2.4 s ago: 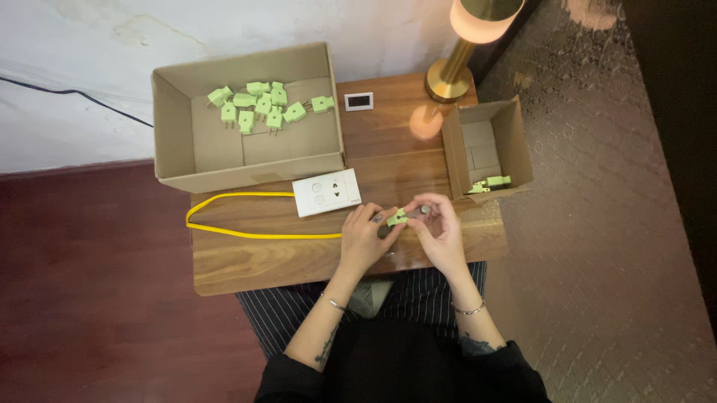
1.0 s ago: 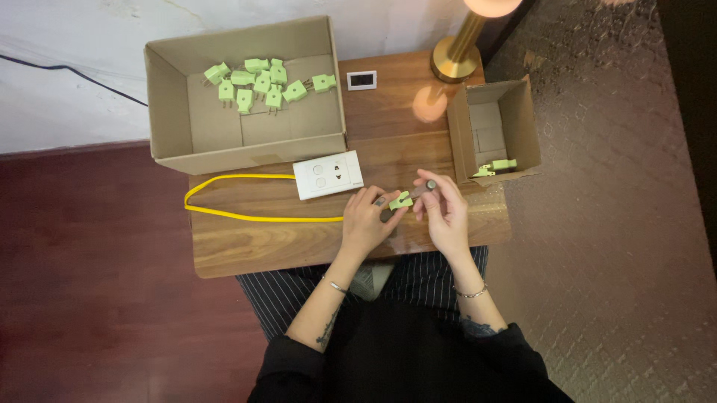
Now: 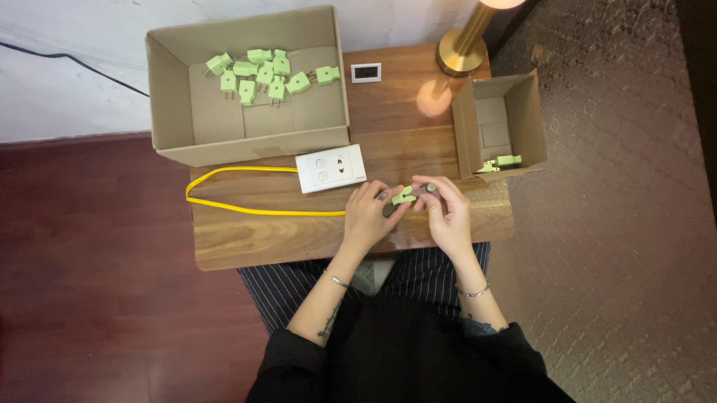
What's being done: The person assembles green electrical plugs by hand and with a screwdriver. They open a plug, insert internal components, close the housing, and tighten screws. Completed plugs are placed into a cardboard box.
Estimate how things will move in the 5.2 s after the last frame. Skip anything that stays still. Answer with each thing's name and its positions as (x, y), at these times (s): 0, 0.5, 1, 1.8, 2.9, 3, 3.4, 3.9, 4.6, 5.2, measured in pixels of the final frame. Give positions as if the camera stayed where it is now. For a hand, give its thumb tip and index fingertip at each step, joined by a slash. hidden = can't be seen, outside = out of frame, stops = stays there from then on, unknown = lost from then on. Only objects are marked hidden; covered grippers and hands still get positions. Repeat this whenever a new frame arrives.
tester screwdriver: (420, 190) (421, 193) (420, 189) (443, 177) (451, 171) stops
green plug cover half: (403, 195) (403, 194) (404, 195) (405, 195) (404, 210) (403, 207) (401, 202) stops
green plug base half: (403, 197) (403, 197) (404, 197) (405, 198) (404, 213) (403, 209) (401, 204) stops
metal plug prong: hidden hidden hidden (416, 188) (415, 204) (414, 199) (414, 197) hidden hidden hidden
metal plug prong: hidden hidden hidden (418, 195) (416, 210) (417, 205) (415, 204) hidden hidden hidden
left hand: (406, 205)/(401, 191) (406, 205)/(401, 191) (405, 205)/(401, 191) (406, 205)/(401, 190) (405, 222)/(399, 204) (404, 216)/(397, 200) (401, 215)/(397, 197) (399, 216)/(397, 194) (382, 206)/(378, 208) (382, 205)/(379, 204)
right hand: (424, 189)/(415, 177) (408, 195)/(418, 187) (425, 191)/(422, 171) (449, 194)/(459, 191) (451, 193)/(462, 190) (452, 193)/(463, 188) (426, 213)/(426, 204) (407, 210)/(404, 193) stops

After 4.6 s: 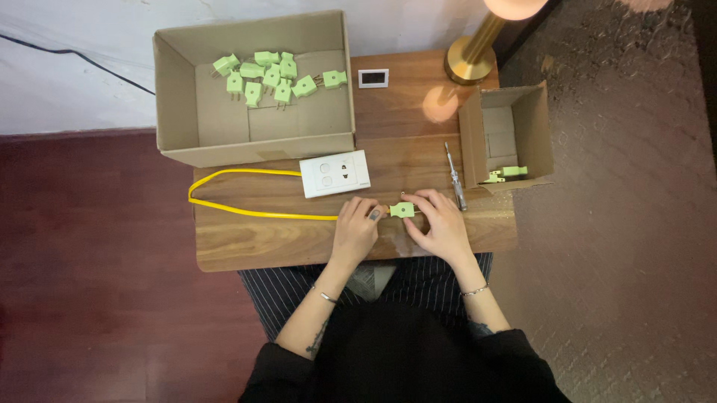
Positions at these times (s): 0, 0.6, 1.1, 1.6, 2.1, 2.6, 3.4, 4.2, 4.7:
green plug cover half: (402, 209) (401, 209) (416, 183) (411, 189) (409, 191) (408, 181) stops
metal plug prong: hidden hidden (413, 206) (414, 206) (414, 206) (414, 206) (415, 205) (414, 204) (420, 191)
right hand: (405, 222)/(403, 200) (406, 222)/(404, 203) (419, 196)/(424, 175) (420, 197)/(414, 182) (419, 198)/(411, 188) (423, 194)/(416, 178) (423, 206)/(418, 203) (421, 206)/(420, 205) (429, 199)/(428, 194)

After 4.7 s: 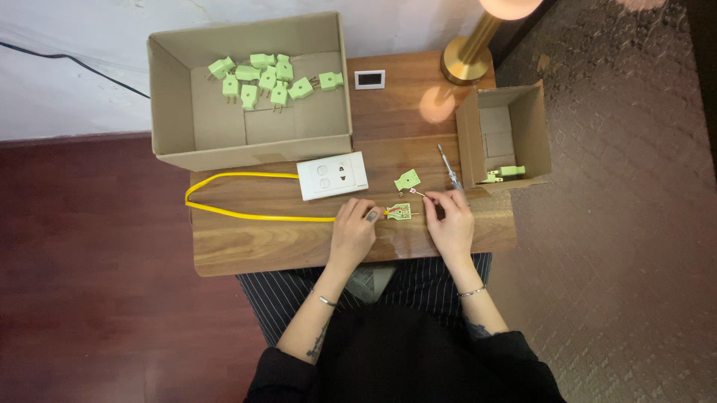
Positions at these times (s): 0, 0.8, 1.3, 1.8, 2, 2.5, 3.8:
yellow cable: (218, 210) (218, 210) (218, 210) (219, 210) (219, 211) (210, 229) (211, 233)
metal plug prong: (413, 214) (413, 213) (415, 198) hidden hidden hidden (414, 204)
left hand: (383, 214)/(377, 216) (383, 214)/(379, 215) (384, 213)/(380, 213) (384, 213)/(380, 213) (384, 214)/(381, 213) (352, 202)/(346, 208) (403, 221)/(397, 203)
right hand: (427, 200)/(426, 195) (416, 218)/(415, 213) (424, 206)/(422, 203) (407, 219)/(409, 205) (406, 218)/(408, 205) (404, 217)/(406, 204) (415, 209)/(417, 204)

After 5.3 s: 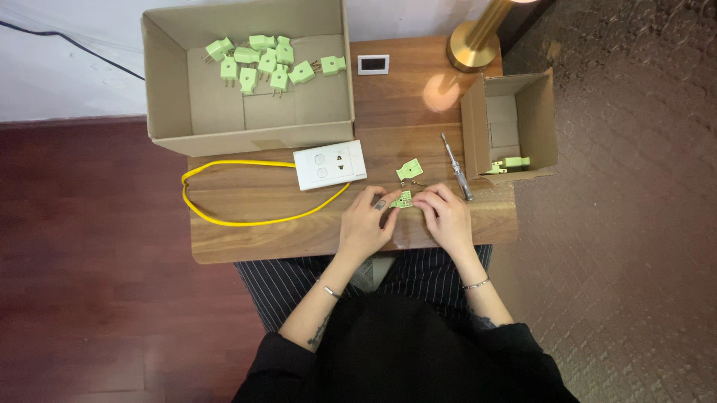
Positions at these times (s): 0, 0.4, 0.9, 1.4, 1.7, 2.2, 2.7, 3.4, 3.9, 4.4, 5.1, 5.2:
green plug cover half: (410, 169) (410, 169) (410, 169) (410, 169) (410, 169) (410, 169) (410, 169) (410, 169) (410, 169) (410, 169) (417, 159) (418, 154)
metal plug prong: (417, 182) (417, 182) (417, 182) (417, 182) (417, 182) (418, 185) (415, 196) stops
left hand: (396, 211)/(400, 195) (396, 211)/(399, 195) (396, 210)/(400, 195) (397, 211)/(401, 196) (397, 212)/(401, 196) (397, 211)/(401, 196) (394, 211)/(399, 195) (394, 211)/(400, 196) (394, 211)/(399, 196) (398, 210)/(401, 194) (412, 160)/(411, 159) (414, 155)/(411, 155)
right hand: (415, 201)/(414, 203) (414, 202)/(413, 204) (414, 203)/(411, 205) (411, 203)/(411, 202) (414, 200)/(413, 198) (427, 190)/(427, 190) (420, 195)/(421, 197) (420, 194)/(420, 195) (408, 204)/(408, 199) (423, 194)/(415, 192) (429, 192)/(421, 186) (430, 192)/(422, 186)

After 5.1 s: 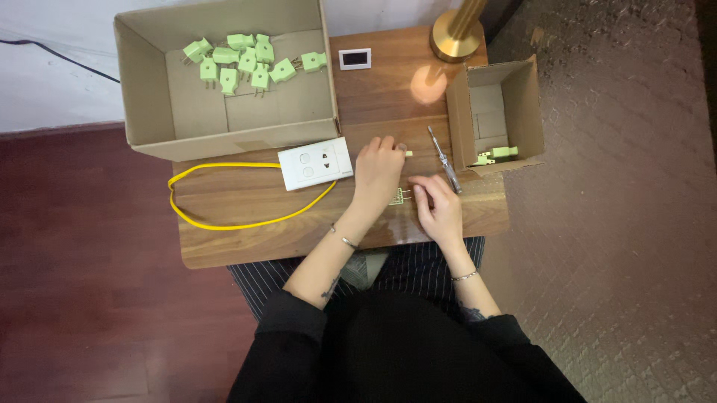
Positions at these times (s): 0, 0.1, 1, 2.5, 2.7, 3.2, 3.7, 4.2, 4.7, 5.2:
green plug cover half: (404, 153) (405, 149) (390, 191) (391, 196) stops
left hand: (400, 154)/(398, 153) (401, 149)/(398, 149) (393, 205)/(390, 185) (391, 208)/(391, 190) (391, 210)/(390, 191) (391, 203)/(391, 189) (391, 204)/(391, 198) (372, 195)/(389, 184) (369, 194)/(377, 183) (378, 188)/(377, 179)
right hand: (417, 187)/(408, 180) (418, 186)/(409, 181) (418, 186)/(409, 179) (402, 202)/(400, 188) (400, 211)/(398, 187) (397, 208)/(397, 189) (401, 203)/(402, 198) stops

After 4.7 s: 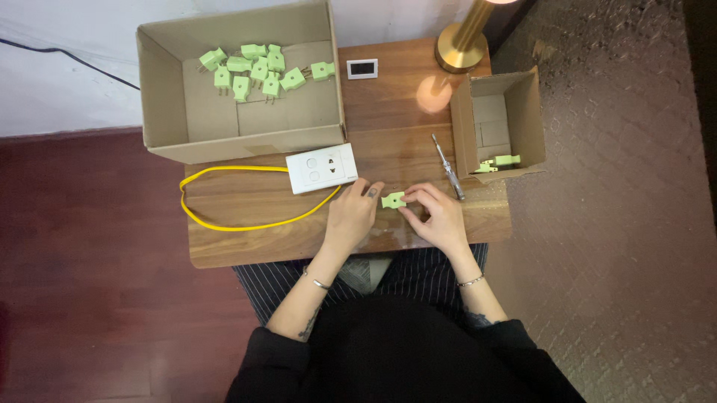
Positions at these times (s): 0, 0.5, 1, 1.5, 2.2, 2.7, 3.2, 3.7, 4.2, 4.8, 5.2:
green plug cover half: (393, 203) (393, 203) (393, 203) (397, 202) (397, 202) (396, 201) (394, 201) (386, 199) (373, 192) stops
green plug base half: (393, 200) (393, 201) (393, 201) (397, 199) (397, 199) (396, 199) (394, 199) (385, 196) (372, 195) stops
small screw: hidden hidden hidden hidden hidden hidden hidden hidden (393, 182) (390, 186) (376, 194)
left hand: (373, 198)/(381, 188) (382, 193)/(382, 184) (380, 190)/(376, 188) (392, 206)/(390, 205) (395, 211)/(390, 204) (393, 212)/(393, 205) (391, 213)/(394, 204) (387, 207)/(382, 196) (365, 189)/(368, 193) (365, 188)/(368, 191) (368, 189)/(366, 197)
right hand: (401, 209)/(403, 203) (401, 209)/(402, 204) (401, 209)/(403, 204) (401, 210)/(402, 203) (400, 209)/(403, 203) (400, 209)/(402, 203) (420, 192)/(408, 191) (415, 193)/(409, 189) (399, 191)/(393, 184) (393, 189)/(390, 188) (378, 196)/(378, 192)

